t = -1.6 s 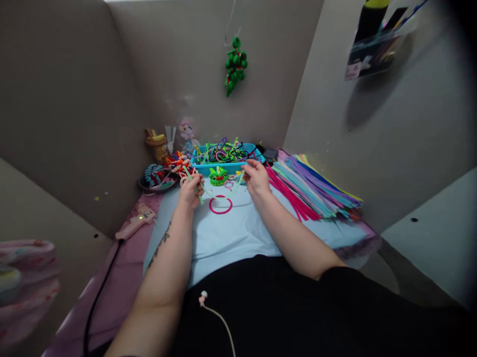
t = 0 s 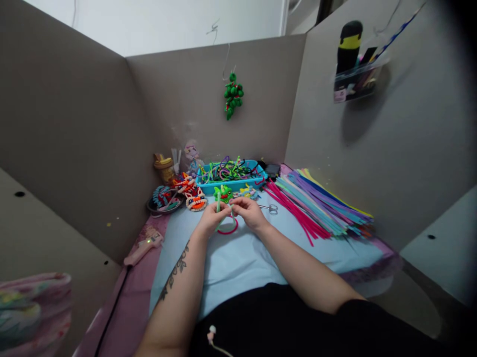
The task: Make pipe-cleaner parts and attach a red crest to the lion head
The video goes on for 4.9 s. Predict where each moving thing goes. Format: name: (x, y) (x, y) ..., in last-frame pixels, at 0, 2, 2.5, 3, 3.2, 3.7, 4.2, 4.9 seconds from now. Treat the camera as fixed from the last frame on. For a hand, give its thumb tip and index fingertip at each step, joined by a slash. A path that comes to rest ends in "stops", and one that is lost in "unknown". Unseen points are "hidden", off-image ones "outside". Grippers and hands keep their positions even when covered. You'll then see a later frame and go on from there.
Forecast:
light green pipe cleaners: (224, 205) (216, 203) (214, 205) (215, 202) (207, 205) (211, 209) (206, 211) (207, 205)
left hand: (234, 210)/(229, 212) (214, 197)/(211, 195) (205, 197)/(208, 192) (222, 197)/(223, 195) (208, 195)/(213, 194) (206, 195)/(211, 194) (199, 195)/(205, 194) (209, 195)/(215, 198)

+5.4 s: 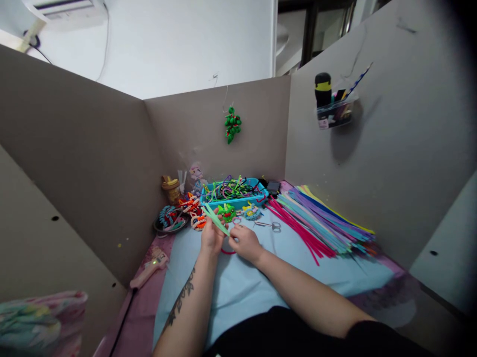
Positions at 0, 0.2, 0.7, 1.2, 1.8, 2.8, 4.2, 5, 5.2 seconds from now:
light green pipe cleaners: (217, 221) (215, 223) (235, 223) (236, 223) (237, 223) (237, 224) (235, 222) stops
left hand: (209, 213)/(217, 210) (210, 213)/(218, 211) (233, 226)/(237, 231) (234, 227)/(237, 236) (235, 226)/(236, 237) (234, 229)/(237, 227) (233, 227)/(234, 231) stops
right hand: (231, 237)/(231, 243) (227, 243)/(229, 242) (241, 220)/(236, 216) (240, 221)/(238, 220) (239, 222)/(242, 221) (242, 219)/(241, 221) (271, 224)/(273, 219) (276, 225)/(275, 222) (279, 227)/(275, 226)

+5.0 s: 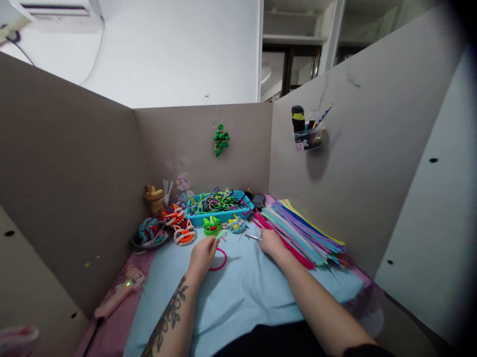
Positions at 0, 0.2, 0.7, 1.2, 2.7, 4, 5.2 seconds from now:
small metal scissors: (256, 238) (255, 238) (230, 239) (229, 248) stops
right hand: (261, 239)/(261, 236) (264, 241)/(260, 240) (227, 242)/(227, 250) (238, 253)/(224, 266) (240, 250)/(224, 266) (238, 246)/(226, 258) (242, 249)/(225, 265)

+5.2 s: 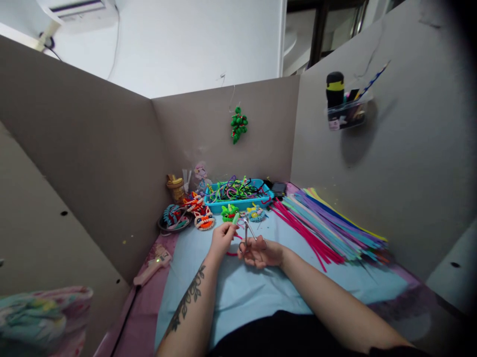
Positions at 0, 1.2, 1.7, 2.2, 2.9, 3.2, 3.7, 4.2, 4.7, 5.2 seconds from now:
light green pipe cleaners: (236, 220) (241, 224) (242, 224) (244, 226) (246, 222) (246, 223) (247, 223) (242, 223) (230, 213) (240, 217)
small metal scissors: (247, 235) (250, 237) (250, 236) (248, 236) (258, 223) (258, 224) (258, 223) (277, 216) (286, 223) (286, 225)
right hand: (262, 237)/(244, 250) (268, 237)/(248, 256) (267, 236)/(246, 254) (264, 233)/(244, 247) (267, 230)/(254, 236) (267, 230)/(255, 237) (265, 226)/(253, 235) (283, 212)/(270, 224) (282, 229)/(290, 236) (258, 219)/(257, 222)

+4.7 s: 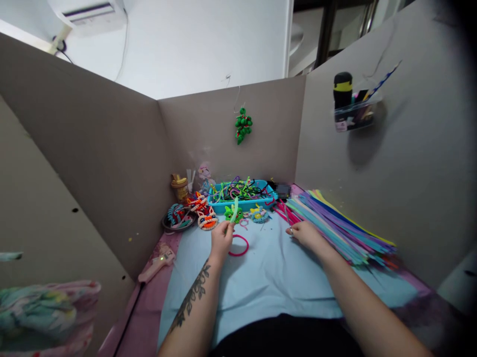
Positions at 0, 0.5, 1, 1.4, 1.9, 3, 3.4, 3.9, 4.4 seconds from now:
light green pipe cleaners: (234, 213) (243, 217) (225, 238) (225, 239) (222, 231) (228, 231) stops
left hand: (235, 223)/(235, 227) (241, 226)/(244, 232) (221, 216)/(241, 218) (219, 216)/(238, 216) (219, 216)/(227, 223) (228, 218)/(230, 220) (220, 217)/(220, 218) stops
right hand: (285, 231)/(294, 237) (262, 220)/(261, 223) (276, 204)/(273, 210) (268, 209)/(267, 213) (259, 216)/(256, 220) (240, 229)/(242, 236) (242, 226)/(245, 231) (247, 222)/(247, 226) (246, 223)/(250, 223)

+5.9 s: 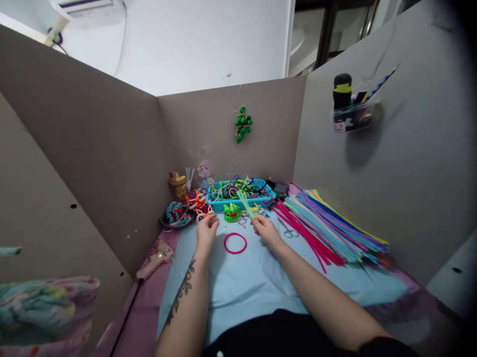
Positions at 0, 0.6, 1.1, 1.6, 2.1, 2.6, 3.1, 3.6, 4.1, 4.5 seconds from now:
light green pipe cleaners: (247, 207) (261, 217) (252, 227) (261, 233) (261, 233) (261, 233) (254, 225) (261, 218) (237, 222) (235, 223)
red pipe-cleaner ring: (236, 243) (232, 241) (212, 216) (211, 216) (211, 216) (210, 216) (234, 244) stops
left hand: (223, 220)/(220, 215) (224, 228)/(221, 226) (205, 215)/(204, 214) unknown
right hand: (252, 220)/(252, 226) (268, 226)/(273, 232) (255, 230)/(256, 229) (231, 218)/(224, 230) (236, 240)/(235, 250) (233, 231)/(232, 233) (255, 229)/(259, 227) (263, 220)/(265, 224) (242, 227)/(242, 231) (239, 231)/(243, 236)

